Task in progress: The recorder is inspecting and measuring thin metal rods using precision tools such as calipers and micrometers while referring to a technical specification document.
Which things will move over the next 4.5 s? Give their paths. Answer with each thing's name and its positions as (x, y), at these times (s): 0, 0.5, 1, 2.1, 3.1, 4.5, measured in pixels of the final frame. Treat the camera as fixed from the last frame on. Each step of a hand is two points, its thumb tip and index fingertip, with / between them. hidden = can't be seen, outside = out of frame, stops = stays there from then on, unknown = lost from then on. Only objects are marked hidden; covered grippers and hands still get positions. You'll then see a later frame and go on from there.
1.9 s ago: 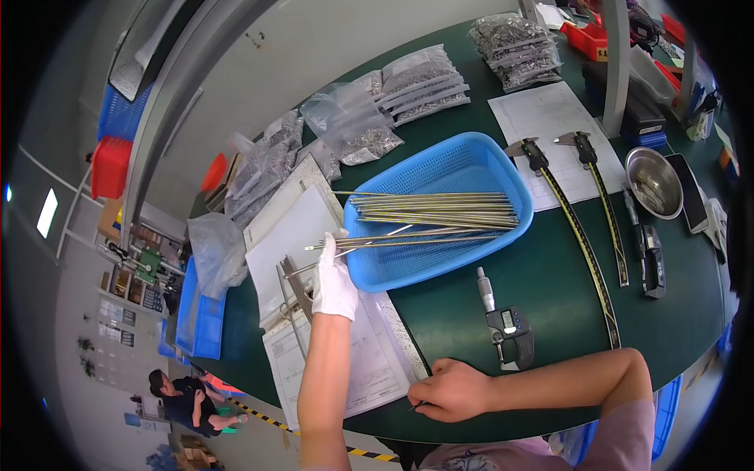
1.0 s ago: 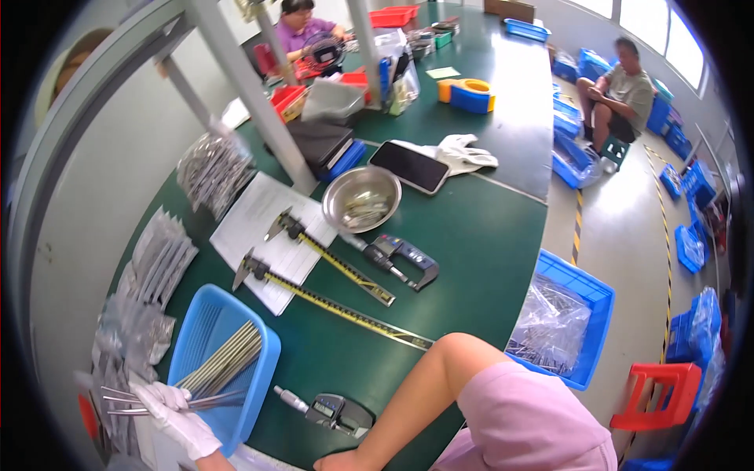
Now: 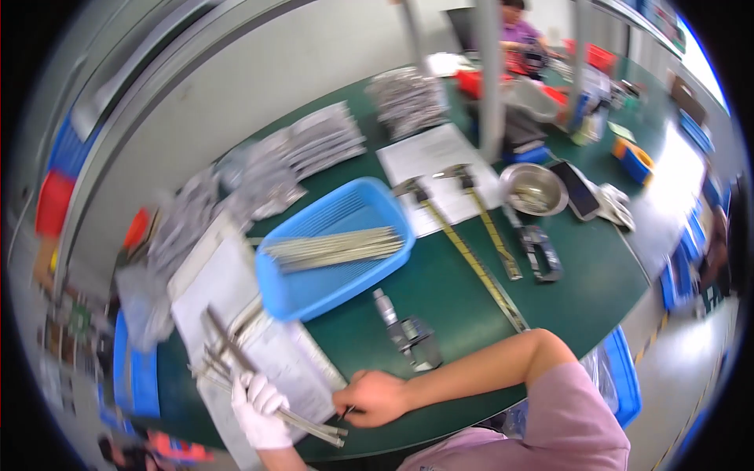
bundle of thin metal rods: (271, 407) (198, 400) (231, 408) (317, 418) (323, 412) (327, 410)
small black pin gauge: (345, 411) (362, 408) (367, 406) (271, 374) (280, 374) hidden
left hand: (234, 370)/(239, 384) (183, 383)/(205, 392) (182, 376)/(205, 400) (294, 391)/(323, 414) (304, 389)/(326, 394) (312, 384)/(327, 402)
right hand: (350, 416)/(344, 409) (365, 414)/(359, 408) (372, 410)/(364, 407) (276, 376)/(267, 374) (279, 385)/(278, 377) (273, 380)/(267, 373)

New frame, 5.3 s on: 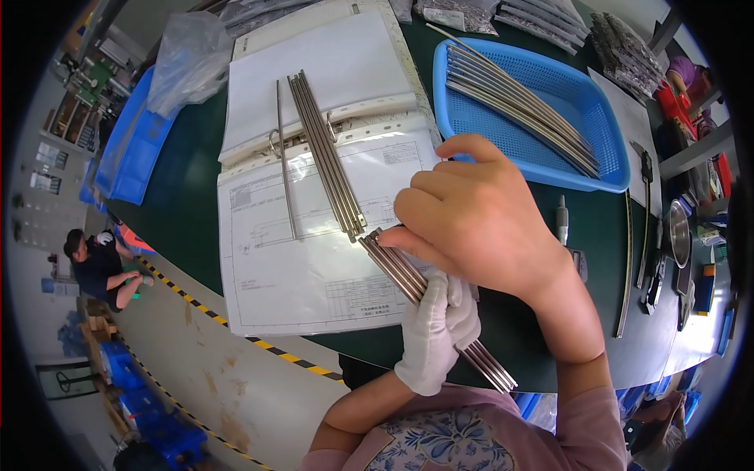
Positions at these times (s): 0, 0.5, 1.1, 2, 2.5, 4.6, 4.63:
bundle of thin metal rods: (443, 316) (459, 318) (460, 317) (463, 317) (470, 312) (459, 315) (459, 316)
small black pin gauge: hidden (416, 234) (418, 227) (413, 230) (419, 227) (434, 210) (434, 210)
left hand: (436, 267)/(451, 298) (455, 273)/(471, 303) (459, 272)/(472, 302) (469, 272)/(472, 294) (471, 267)/(480, 277) (451, 265)/(491, 271) (451, 264)/(491, 271)
right hand: (402, 231)/(420, 217) (428, 239)/(447, 231) (438, 227)/(432, 221) (428, 231)/(448, 219) (433, 226)/(444, 206) (429, 207)/(438, 202) (430, 210)/(439, 204)

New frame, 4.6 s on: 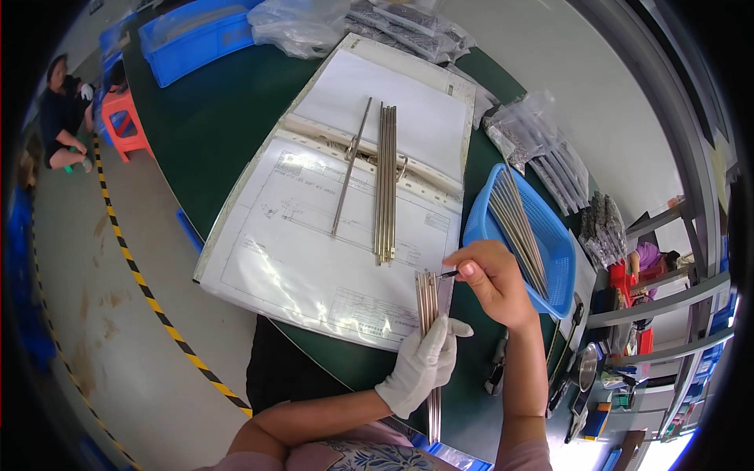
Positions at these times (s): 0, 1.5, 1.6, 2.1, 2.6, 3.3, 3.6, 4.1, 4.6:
left hand: (445, 317)/(467, 334) (435, 313)/(432, 351) (435, 314)/(432, 351) (439, 314)/(432, 352) (440, 316)/(435, 349) (407, 307)/(429, 355) (402, 308)/(422, 356) (405, 309)/(425, 359) (406, 312)/(426, 360)
right hand: (454, 272)/(458, 271) (445, 289)/(450, 276) (447, 285)/(453, 273) (455, 288)/(457, 280) (451, 286)/(471, 286) (457, 287)/(472, 282) stops

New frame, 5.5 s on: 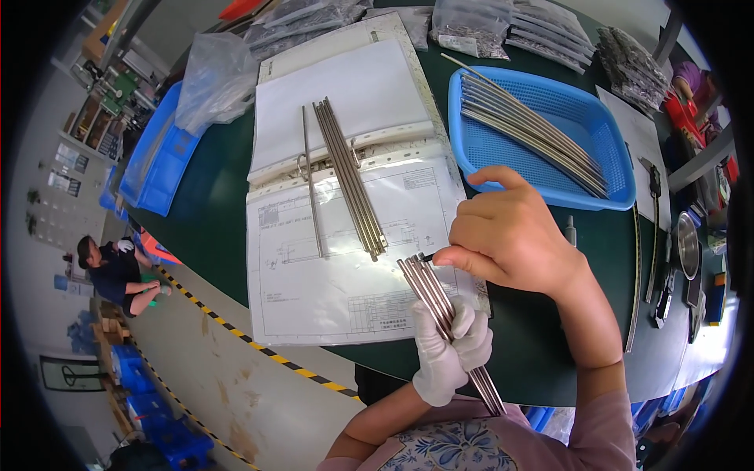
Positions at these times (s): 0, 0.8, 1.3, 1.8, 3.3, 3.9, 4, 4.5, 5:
small black pin gauge: (431, 258) (443, 250) (446, 250) (426, 256) (445, 251) (443, 253) (442, 253) (440, 255) (432, 256)
left hand: (403, 300)/(453, 336) (425, 295)/(453, 337) unknown
right hand: (441, 259)/(468, 245) (443, 262)/(455, 235) (438, 262)/(455, 243) (453, 255)/(455, 245) (458, 258)/(457, 247) (445, 264)/(445, 255) (443, 265)/(449, 256) (441, 266)/(456, 249) (445, 256)/(459, 244)

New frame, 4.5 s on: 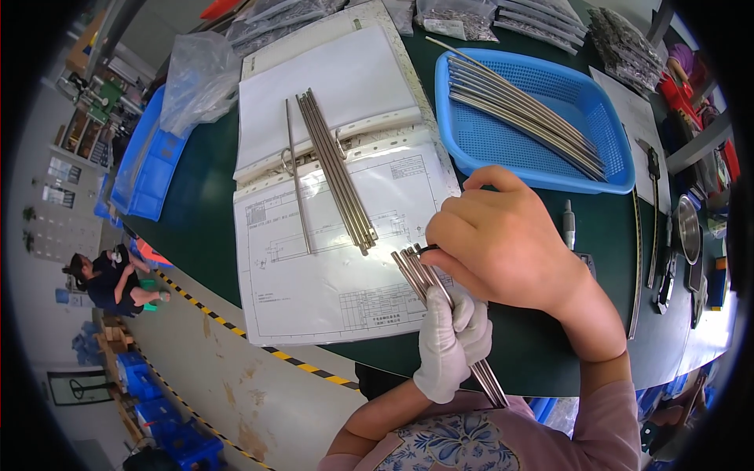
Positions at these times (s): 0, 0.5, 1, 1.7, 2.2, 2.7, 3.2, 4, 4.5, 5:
bundle of thin metal rods: (455, 330) (453, 330) (456, 329) (471, 323) (472, 324) (464, 329) (460, 328) (476, 307) (495, 243) (483, 318)
small black pin gauge: (431, 247) (423, 249) (433, 242) (469, 215) (467, 217) (456, 231) (448, 235) (462, 226) hidden hidden
left hand: (425, 288)/(456, 330) (405, 291)/(451, 331) (417, 287)/(456, 325) (439, 272)/(483, 305) (438, 271)/(482, 307) (449, 277)/(475, 320) (430, 285)/(472, 317) (463, 268)/(490, 296) (503, 266)/(491, 251) (469, 273)/(494, 295)
right hand: (432, 259)/(447, 241) (436, 249)/(451, 235) (444, 240)/(469, 234) (461, 205)/(479, 216) (463, 215)/(471, 211) (450, 243)/(457, 232) (452, 245)/(454, 233) (464, 233)/(468, 221) (435, 220)/(437, 221) (457, 198)/(452, 189)

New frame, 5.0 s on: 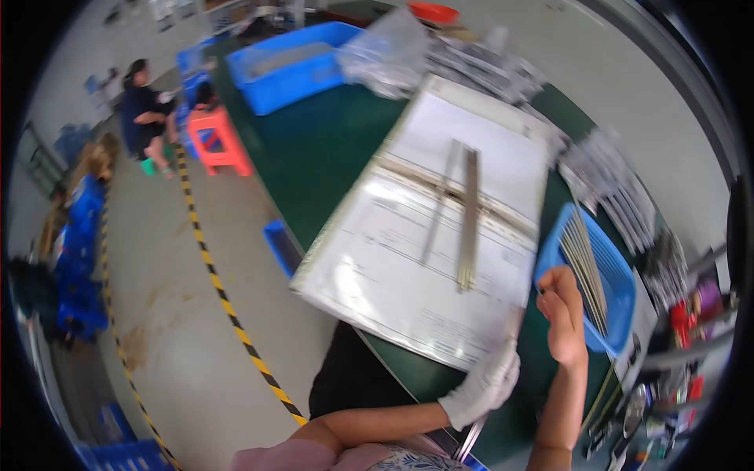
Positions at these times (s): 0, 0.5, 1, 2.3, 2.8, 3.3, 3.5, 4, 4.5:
bundle of thin metal rods: (494, 386) (492, 383) (494, 386) (494, 385) (506, 386) (505, 386) (506, 385) (511, 376) (510, 371)
left hand: (508, 349)/(508, 374) (501, 343)/(498, 379) (506, 341)/(504, 375) (518, 347)/(512, 376) (528, 349)/(530, 367) (528, 350)/(528, 369) (529, 348)/(529, 367) (530, 345)/(531, 332) (528, 345)/(535, 343)
right hand: (543, 297)/(541, 290) (526, 325)/(528, 316) (516, 316)/(542, 323) (544, 315)/(559, 323) (550, 314)/(560, 319) (553, 307)/(560, 318) (553, 305)/(557, 316) (537, 322)/(553, 310) (547, 313)/(551, 315)

